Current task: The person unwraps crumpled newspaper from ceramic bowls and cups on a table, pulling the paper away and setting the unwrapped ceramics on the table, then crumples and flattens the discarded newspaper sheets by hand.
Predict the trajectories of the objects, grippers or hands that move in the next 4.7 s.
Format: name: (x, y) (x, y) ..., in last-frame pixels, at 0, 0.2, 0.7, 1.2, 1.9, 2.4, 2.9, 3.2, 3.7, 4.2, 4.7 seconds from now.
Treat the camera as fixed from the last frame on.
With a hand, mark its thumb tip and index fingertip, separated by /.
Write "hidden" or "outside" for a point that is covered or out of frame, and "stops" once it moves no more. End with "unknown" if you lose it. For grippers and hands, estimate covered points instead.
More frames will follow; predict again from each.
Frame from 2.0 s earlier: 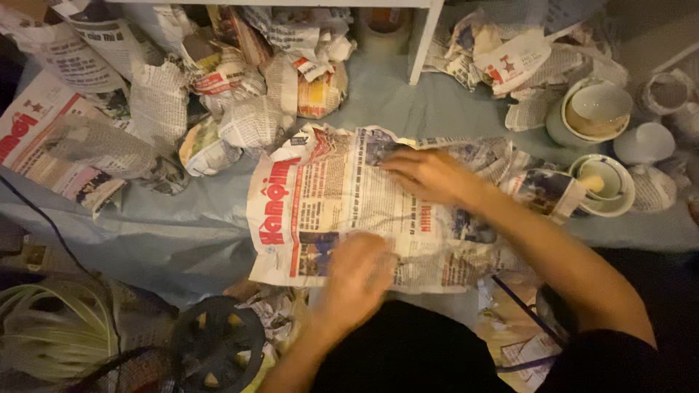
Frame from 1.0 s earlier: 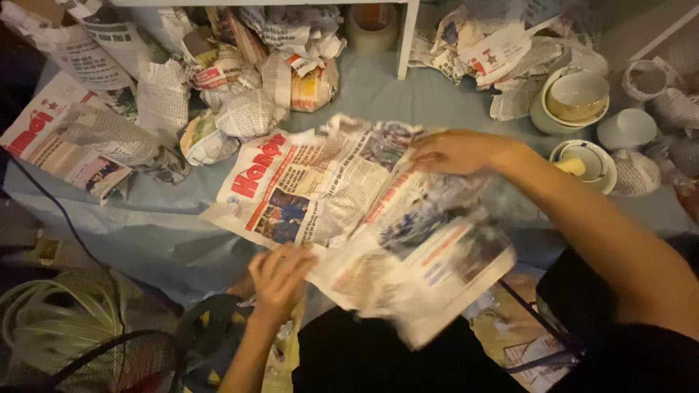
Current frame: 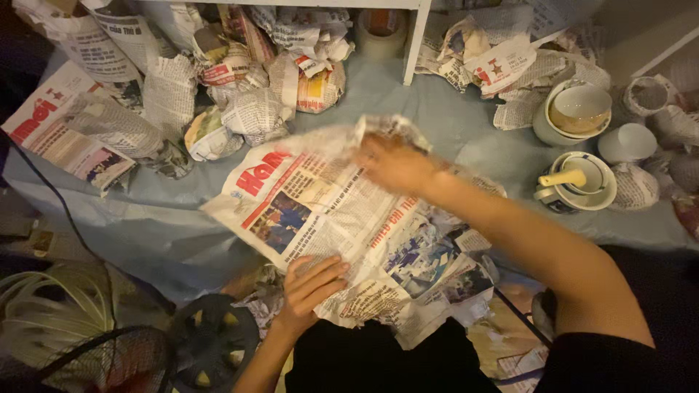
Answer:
Hanoimoi newspaper sheet: (360, 224) (354, 210) (331, 225) (322, 228) (325, 235) (318, 193) (311, 195) (323, 202) (381, 140) (384, 176) (387, 168)
left hand: (339, 288)/(343, 282) (328, 278)/(341, 274) (261, 258)/(276, 248) (234, 231)/(260, 222) (269, 232)/(287, 230) (278, 264)/(275, 246) (271, 260)/(276, 249) (268, 270)/(259, 271) (281, 211)/(263, 201) (359, 193)/(363, 171) (357, 180)/(349, 149)
right hand: (369, 175)/(345, 156) (402, 160)/(397, 130) (478, 186)/(420, 181) (449, 236)/(411, 242) (410, 217)/(401, 216) (394, 164)/(391, 171) (394, 164)/(400, 148) (398, 170)/(396, 160) (486, 150)/(502, 124) (387, 178)/(392, 143) (357, 248)/(361, 197)

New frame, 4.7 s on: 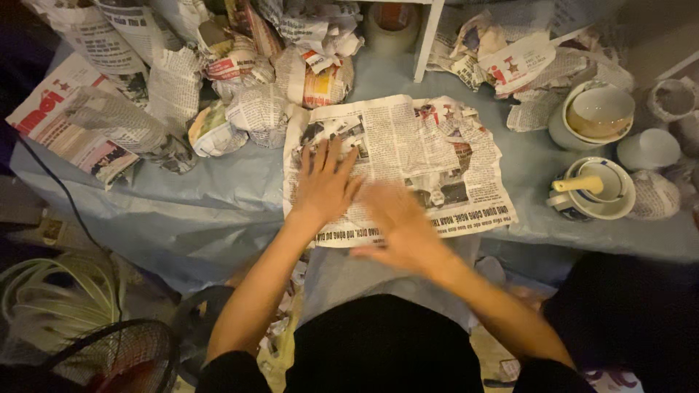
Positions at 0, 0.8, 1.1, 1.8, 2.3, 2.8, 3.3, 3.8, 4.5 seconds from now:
Hanoimoi newspaper sheet: (393, 167) (390, 208) (386, 182) (388, 174) (388, 177) (393, 175) (393, 202) (404, 179) (400, 181)
left hand: (362, 179)/(355, 147) (310, 179)/(351, 215) (323, 233)/(321, 201) (388, 193)/(392, 159) (371, 194)/(359, 149) (373, 196)/(395, 177) (337, 271)/(361, 215) (356, 193)/(344, 197) (399, 189)/(396, 156)
right hand: (360, 248)/(365, 196) (452, 239)/(461, 229) (455, 186)/(455, 188) (393, 187)/(392, 152) (406, 186)/(422, 141) (376, 237)/(362, 217) (441, 241)/(437, 234) (453, 195)/(456, 196) (419, 199)/(420, 163)

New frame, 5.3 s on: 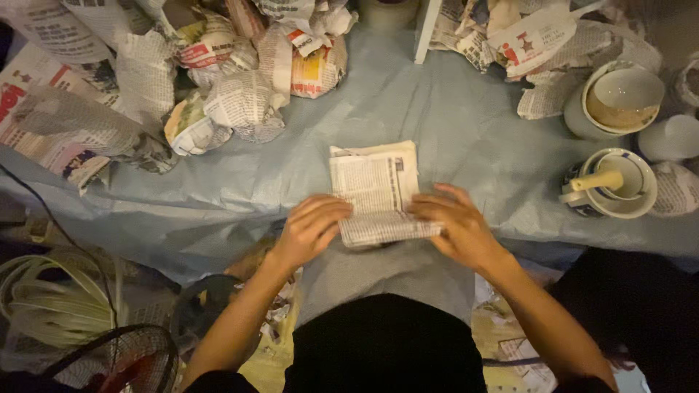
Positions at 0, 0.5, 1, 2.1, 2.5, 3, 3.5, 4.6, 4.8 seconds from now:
Hanoimoi newspaper sheet: (379, 193) (375, 178) (361, 177) outside hidden hidden hidden hidden hidden
left hand: (340, 224)/(345, 215) (339, 187)/(339, 166) (350, 194)/(349, 157) (387, 227)/(384, 227) (393, 195)/(388, 189) (414, 176)/(418, 160) (310, 117)/(258, 85) (264, 131)/(251, 106) (261, 134)/(248, 113)
right hand: (426, 228)/(421, 213) (400, 177)/(414, 141) (352, 196)/(358, 150) (614, 223)/(598, 202) (444, 224)/(449, 198) (426, 191)/(433, 166) (431, 189)/(437, 165) (493, 214)/(520, 207) (553, 213)/(593, 210)

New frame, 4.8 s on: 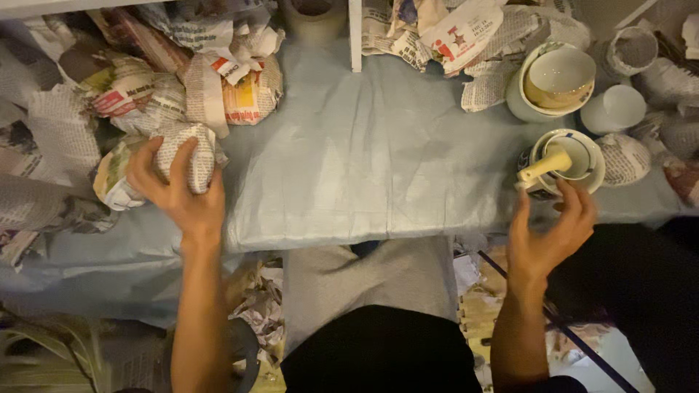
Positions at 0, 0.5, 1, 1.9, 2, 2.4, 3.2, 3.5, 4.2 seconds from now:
newspaper-wrapped ceramic bundle: (189, 156) (189, 165) (341, 198) (353, 176) (355, 179) (350, 188) (346, 196) (347, 209) (338, 221)
blue-patterned mug with nested cups and yellow handle: (565, 164) (550, 152) stops
left hand: (215, 167)/(195, 149) (222, 176)/(205, 161) (337, 190)/(342, 177) (340, 169)/(329, 151) (341, 174)/(329, 153) (327, 185)/(310, 144) (330, 220)/(333, 212) (317, 237)/(322, 232) (308, 224)/(293, 204)
right hand: (521, 193)/(557, 185) (512, 184)/(537, 175) (433, 204)/(448, 188) (388, 215)/(390, 199) (392, 225)/(395, 212) (396, 244)/(403, 235) (400, 207)/(382, 185) (409, 220)/(392, 199) (402, 260)/(394, 181)

